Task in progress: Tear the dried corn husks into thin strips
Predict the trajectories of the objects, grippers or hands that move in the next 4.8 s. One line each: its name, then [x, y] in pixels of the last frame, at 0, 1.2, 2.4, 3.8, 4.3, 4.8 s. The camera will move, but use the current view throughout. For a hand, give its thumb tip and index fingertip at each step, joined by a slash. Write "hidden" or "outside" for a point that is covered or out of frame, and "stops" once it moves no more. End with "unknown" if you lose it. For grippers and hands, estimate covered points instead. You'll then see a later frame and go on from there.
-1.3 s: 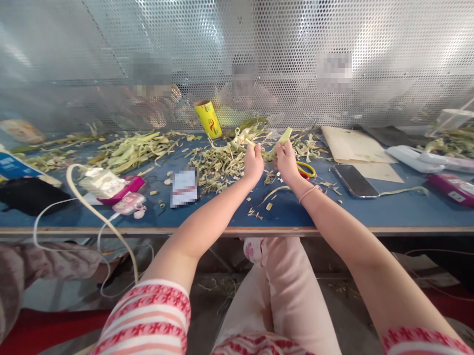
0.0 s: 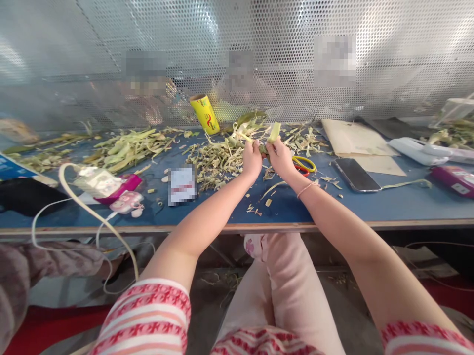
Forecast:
pale green corn husk: [272, 138] [279, 134] [285, 134] [286, 134] [283, 138] [283, 138]
left hand: [256, 137]/[259, 143] [266, 136]/[266, 142] [271, 141]/[267, 150] [270, 144]/[272, 150] [268, 143]/[268, 150] [269, 138]/[267, 149]
right hand: [266, 142]/[264, 146] [271, 139]/[270, 142] [277, 135]/[274, 138] [277, 140]/[276, 142] [276, 149]/[273, 151] unknown

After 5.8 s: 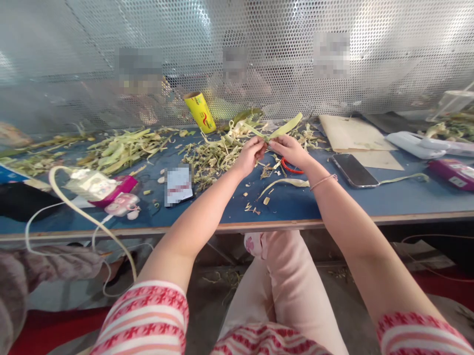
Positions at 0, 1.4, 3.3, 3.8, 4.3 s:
right hand: [266, 141]/[269, 149] [267, 133]/[267, 141] [270, 129]/[266, 136] [271, 127]/[268, 133] unknown

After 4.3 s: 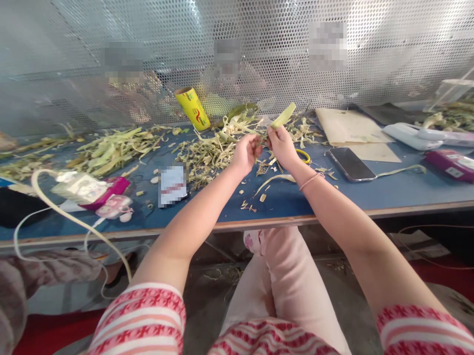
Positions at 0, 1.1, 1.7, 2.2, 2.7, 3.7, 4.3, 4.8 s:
left hand: [258, 127]/[258, 142] [254, 126]/[259, 135] [266, 131]/[260, 143] [261, 140]/[258, 146] [265, 138]/[263, 142] [264, 133]/[265, 128] [264, 133]/[267, 133] [266, 137]/[265, 138]

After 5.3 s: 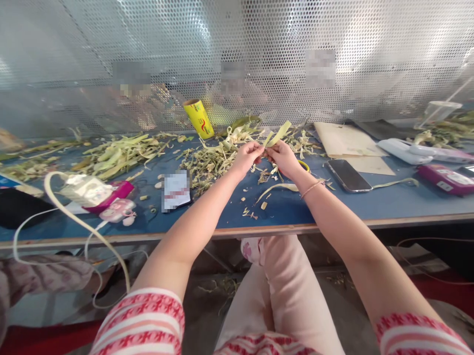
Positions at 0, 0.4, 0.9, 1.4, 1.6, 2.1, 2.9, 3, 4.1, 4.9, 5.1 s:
pale green corn husk: [274, 139] [269, 138] [263, 147] [266, 147] [266, 146] [268, 146] [267, 145] [266, 148] [263, 152] stops
left hand: [268, 146]/[262, 152] [263, 143]/[255, 153] [260, 148]/[254, 155] [270, 154]/[259, 158] [273, 152]/[261, 155] [274, 152]/[267, 152] [263, 153]/[257, 157] [265, 156]/[259, 159] [264, 145]/[257, 159] [267, 151]/[259, 159] [265, 148]/[259, 158]
right hand: [261, 148]/[266, 148] [261, 152]/[263, 150] [267, 150]/[265, 148] [267, 147]/[269, 144] [267, 144]/[270, 143] [268, 141]/[273, 141] [268, 148]/[271, 142] [266, 151]/[268, 146] [263, 153]/[267, 153] [262, 151]/[266, 153] [260, 156]/[268, 154]

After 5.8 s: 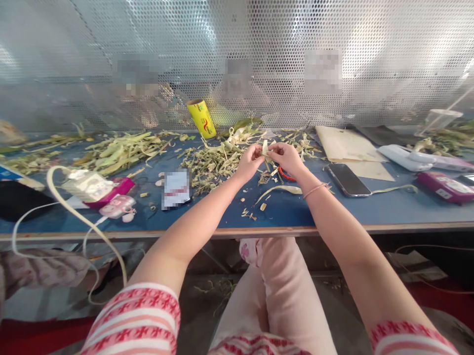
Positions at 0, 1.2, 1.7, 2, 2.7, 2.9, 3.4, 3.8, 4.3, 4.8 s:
left hand: [266, 156]/[264, 152] [269, 157]/[266, 149] [271, 163]/[269, 152] [270, 162]/[267, 153] [275, 160]/[274, 154] [272, 156]/[273, 152] [266, 150]/[262, 150] [259, 146]/[257, 151] [256, 140]/[254, 145] [246, 137]/[250, 140]
right hand: [268, 153]/[267, 151] [268, 154]/[270, 148] [269, 156]/[272, 148] [269, 156]/[272, 147] [273, 155]/[278, 140] [272, 155]/[278, 141] [269, 142]/[271, 154] [268, 143]/[271, 154] [267, 142]/[268, 151] [270, 137]/[269, 141]

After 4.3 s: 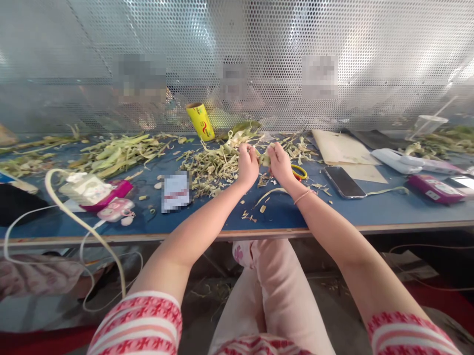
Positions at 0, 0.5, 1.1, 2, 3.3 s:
left hand: [256, 144]/[254, 148] [246, 141]/[250, 143] [263, 143]/[262, 153] [265, 151]/[262, 157] [259, 143]/[260, 150]
right hand: [266, 145]/[268, 154] [269, 141]/[268, 145] [272, 145]/[271, 145] [268, 148]/[271, 156] [278, 140]/[273, 145]

